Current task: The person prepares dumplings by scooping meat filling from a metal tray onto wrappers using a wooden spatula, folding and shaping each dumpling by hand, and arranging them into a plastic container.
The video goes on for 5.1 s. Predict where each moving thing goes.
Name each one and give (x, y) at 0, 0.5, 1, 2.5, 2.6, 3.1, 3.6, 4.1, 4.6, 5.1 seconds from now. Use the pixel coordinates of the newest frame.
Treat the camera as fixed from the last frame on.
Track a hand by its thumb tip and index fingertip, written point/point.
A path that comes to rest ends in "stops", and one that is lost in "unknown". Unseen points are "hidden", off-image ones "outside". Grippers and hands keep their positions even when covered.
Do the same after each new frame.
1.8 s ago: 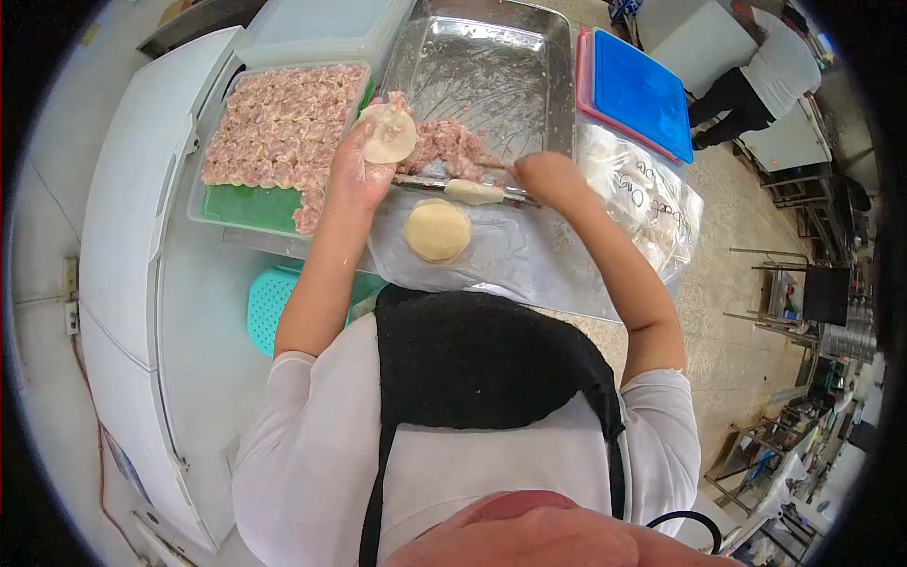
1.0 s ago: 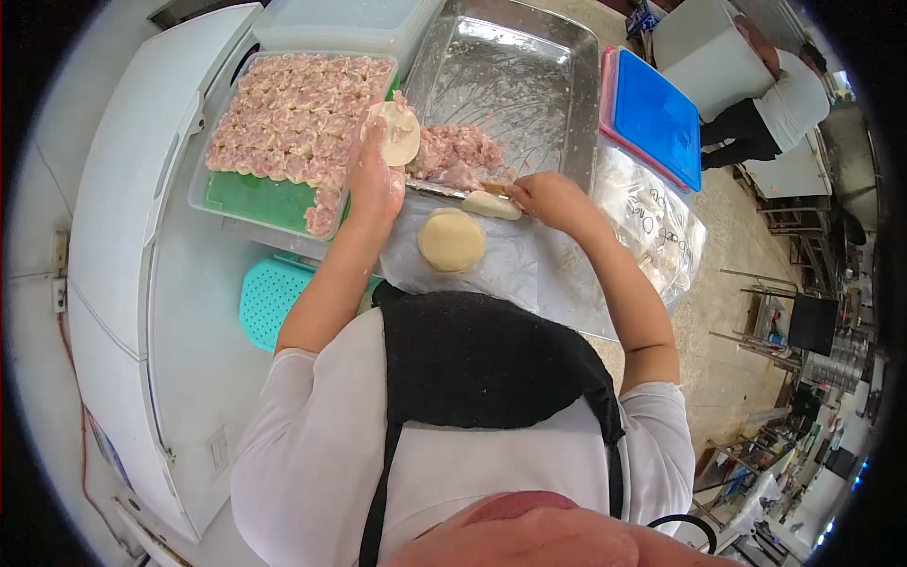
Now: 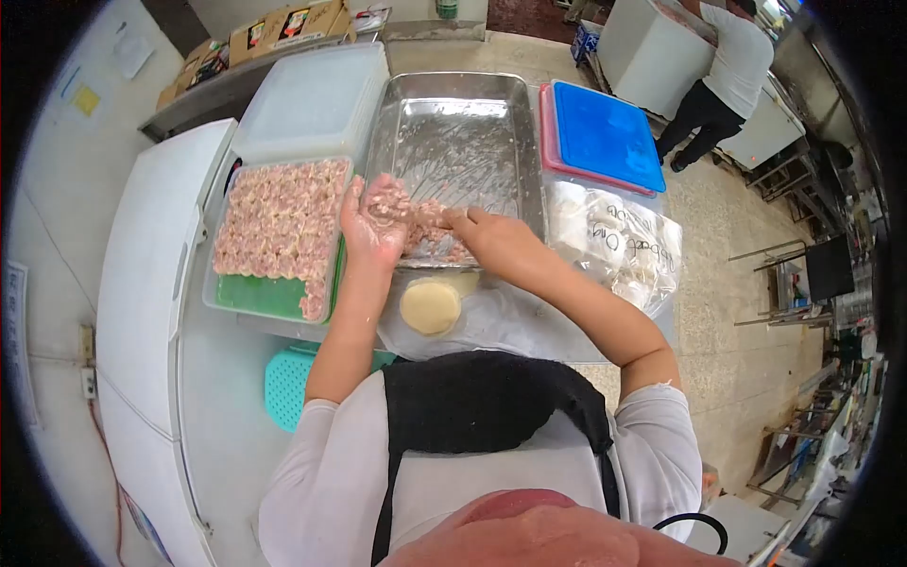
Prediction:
wooden spatula: (422, 215) (476, 219) (444, 221) (402, 285) (417, 286) (439, 303) (413, 313) (429, 298) (445, 293) (425, 313)
round wrapper / meat dumpling: (385, 210) (426, 214) (401, 224) (250, 284) (265, 288) (296, 286) stops
left hand: (350, 177)/(381, 171) (446, 226)/(446, 179) (414, 223)/(408, 213) (255, 296)/(248, 265) (268, 298)/(260, 267) (299, 296)/(284, 248) (275, 293)/(269, 248) (258, 290)/(252, 247) (250, 264)/(232, 235) (238, 274)/(238, 248)
right hand: (465, 232)/(455, 212) (512, 231)/(498, 222) (483, 228)/(474, 220) (412, 306)/(416, 290) (431, 313)/(433, 299) (454, 341)/(456, 327) (427, 353)/(431, 337) (448, 333)/(448, 317) (464, 327)/(466, 313) (439, 346)/(440, 332)

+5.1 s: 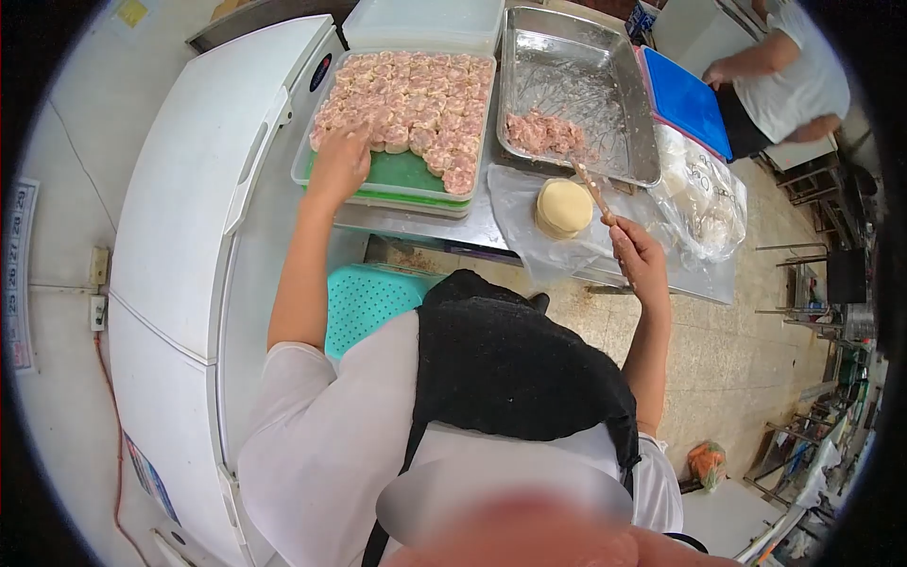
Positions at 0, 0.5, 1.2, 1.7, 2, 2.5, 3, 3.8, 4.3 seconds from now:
wooden spatula: (597, 196) (575, 199) (553, 204) (540, 203) (532, 192) (511, 191) (528, 196) (527, 202) (535, 209)
left hand: (362, 141)/(372, 109) (333, 136)/(335, 109) (354, 141)/(348, 117) (351, 143)/(349, 112) (361, 152)/(357, 116) (354, 136)/(369, 118) (359, 147)/(358, 123) (356, 133)/(361, 118) (356, 135)/(358, 125)
right hand: (612, 228)/(606, 218) (596, 238)/(590, 228) (573, 244)/(572, 232) (561, 241)/(561, 229) (554, 232)/(555, 219) (534, 227)/(534, 212) (549, 234)/(552, 224) (548, 238)/(549, 226) (555, 244)/(555, 234)

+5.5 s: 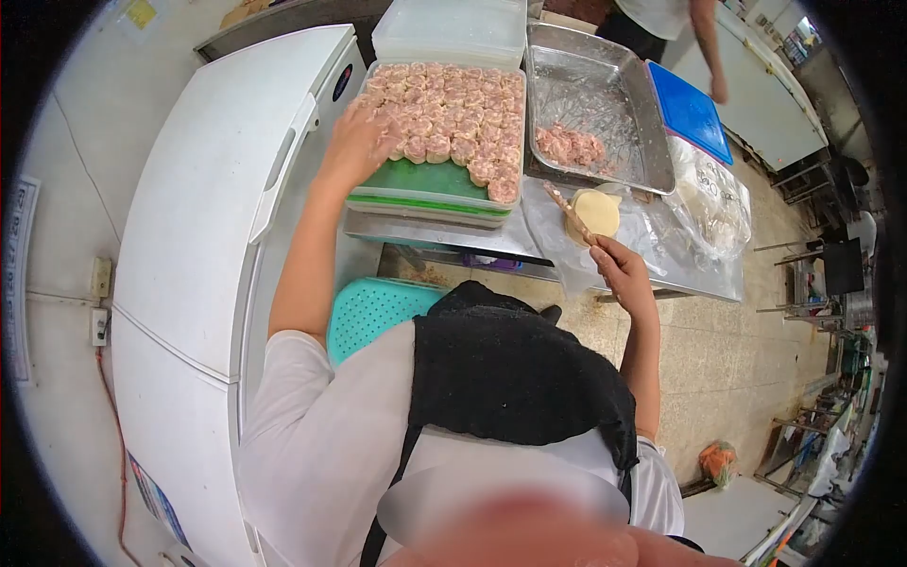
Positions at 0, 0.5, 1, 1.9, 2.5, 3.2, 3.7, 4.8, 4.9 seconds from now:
wooden spatula: (572, 215) (602, 197) (653, 169) hidden hidden (641, 174) (619, 176) (628, 139) (643, 136)
round wrapper / meat dumpling: (614, 200) (614, 200) (614, 200) (639, 204) (609, 175) (584, 190) (582, 190) (588, 137) (596, 124)
left hand: (394, 134)/(392, 116) (422, 158)/(420, 130) (591, 212)/(590, 201) (643, 205)/(639, 200) (604, 152)/(606, 149) (583, 178)/(584, 176) (585, 177)/(590, 172) (564, 96)/(582, 106) (582, 91)/(588, 99)
right hand: (594, 248)/(590, 239) (620, 228)/(616, 216) (679, 185)/(677, 194) (651, 165)/(652, 169) (657, 149)/(657, 153) (670, 169)/(673, 174) (633, 172)/(642, 180) (658, 151)/(650, 139) (666, 143)/(655, 133)

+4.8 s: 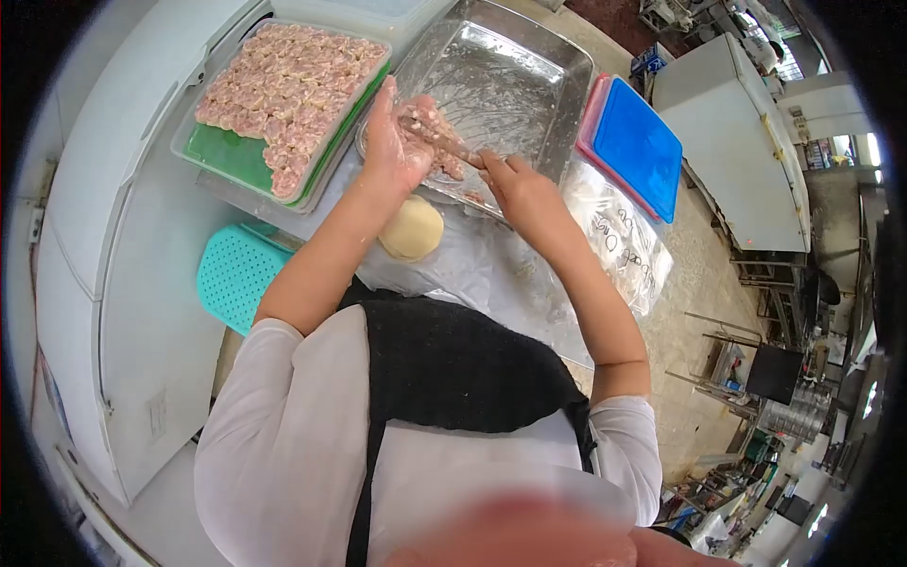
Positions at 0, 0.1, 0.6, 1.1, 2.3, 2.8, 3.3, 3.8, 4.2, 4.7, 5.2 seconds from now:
wooden spatula: (453, 147) (476, 147) (476, 171) (497, 159) (345, 165) (432, 155) (489, 160) (473, 193) (472, 192) (446, 182) (421, 169)
round wrapper / meat dumpling: (414, 135) (420, 121) (445, 151) (413, 134) (214, 141) (259, 164) (264, 177) stops
round wrapper / meat dumpling: (412, 228) (412, 228) (412, 228) (412, 228) (412, 228) (412, 228) (412, 228) (412, 228) (420, 225) (396, 190) (405, 212)
left hand: (385, 82)/(424, 95) (397, 77)/(426, 87) (460, 176)/(477, 149) (428, 160)/(423, 130) (215, 156)/(220, 116) (258, 176)/(276, 121) (259, 165)/(266, 121) (313, 152)/(319, 125) (414, 237)/(416, 223) (389, 176)/(393, 177) (408, 199)/(411, 190)
right hand: (494, 172)/(494, 153) (509, 164)/(504, 148) (518, 192)/(507, 176) (527, 174)/(524, 166) (363, 195)/(376, 177) (448, 200)/(453, 191) (514, 191)/(507, 186) (503, 201)/(509, 203) (506, 194)/(509, 195) (464, 191)/(477, 197) (432, 172)/(444, 173)

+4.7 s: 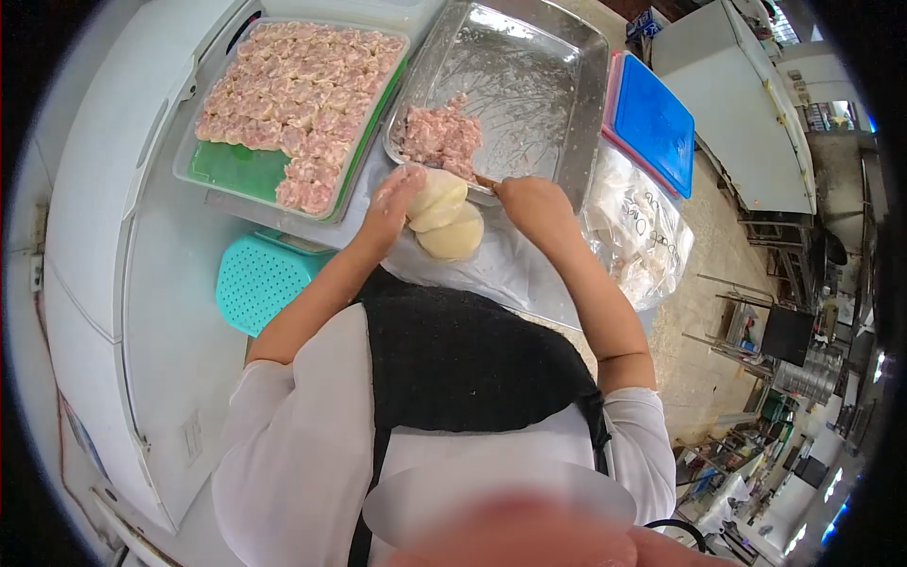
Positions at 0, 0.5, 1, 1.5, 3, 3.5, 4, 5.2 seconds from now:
wooden spatula: (483, 180) (457, 168) (479, 145) (501, 151) (486, 156) (534, 138) (510, 149) (486, 160)
round wrapper / meat dumpling: (435, 193) (446, 214) (453, 229) (442, 186) (422, 135) (469, 120) (444, 140) (415, 117)
round dumpling wrapper: hidden hidden hidden (451, 201) (494, 250) stops
left hand: (430, 182)/(432, 181) (450, 203)/(452, 192) (460, 220)/(455, 213) (443, 170)/(448, 162) (382, 84)/(432, 89) (499, 131)/(474, 62) (481, 166)/(476, 147) (425, 128)/(420, 82)
right hand: (504, 188)/(516, 193) (469, 171)/(480, 171) (491, 146)/(504, 146) (503, 167)/(506, 181) (526, 181)/(528, 165) (576, 162)/(554, 175) (543, 173)/(532, 159) (515, 180)/(520, 176)

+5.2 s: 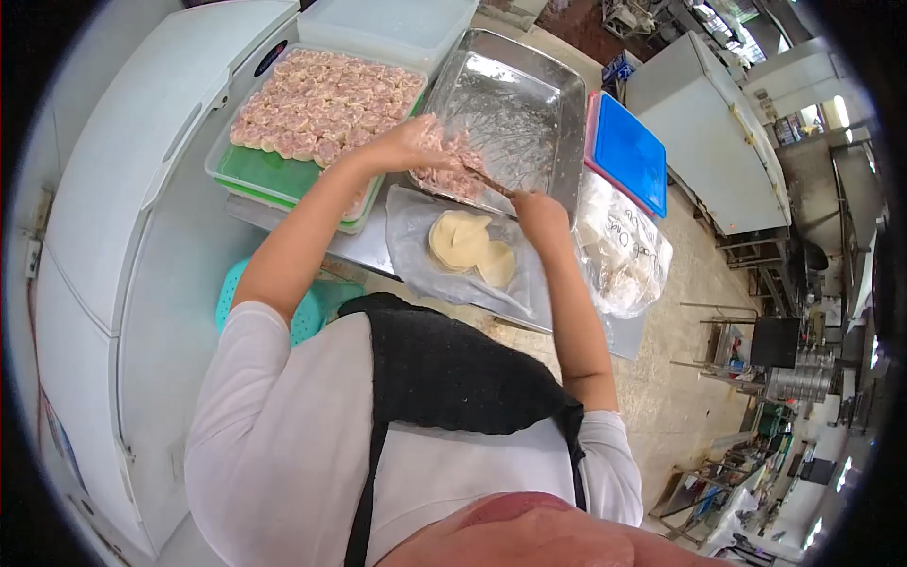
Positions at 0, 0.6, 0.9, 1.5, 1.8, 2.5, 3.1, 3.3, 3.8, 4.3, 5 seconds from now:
wooden spatula: (489, 181) (501, 155) (498, 145) (515, 204) (506, 208) (518, 193) (481, 156) (485, 159) (493, 166) (508, 167) (480, 198)
round wrapper / meat dumpling: (432, 142) (441, 136) (434, 135) (296, 164) (315, 176) (311, 163) stops
round dumpling wrapper: (496, 264) (496, 264) (496, 264) (496, 264) (496, 264) (496, 264) (506, 263) (521, 273) (420, 177) (443, 148) (407, 137)
round dumpling wrapper: hidden hidden hidden hidden hidden hidden hidden hidden (441, 179) (485, 205) (476, 176)
left hand: (444, 148)/(441, 110) (458, 159)/(455, 130) (444, 156)/(441, 122) (291, 172)/(289, 134) (319, 173)/(314, 127) (310, 177)/(315, 141) (506, 270)/(507, 264) (519, 258)/(518, 254) (410, 153)/(423, 150) (430, 129)/(450, 125) (391, 121)/(401, 113)
right hand: (515, 198)/(518, 195) (534, 189)/(536, 177) (533, 181)/(533, 169) (525, 239)/(517, 235) (511, 243)/(504, 237) (545, 210)/(545, 205) (503, 159)/(508, 163) (494, 178)/(496, 180) (506, 173)/(497, 186) (497, 189)/(501, 202) (500, 196)/(515, 204)

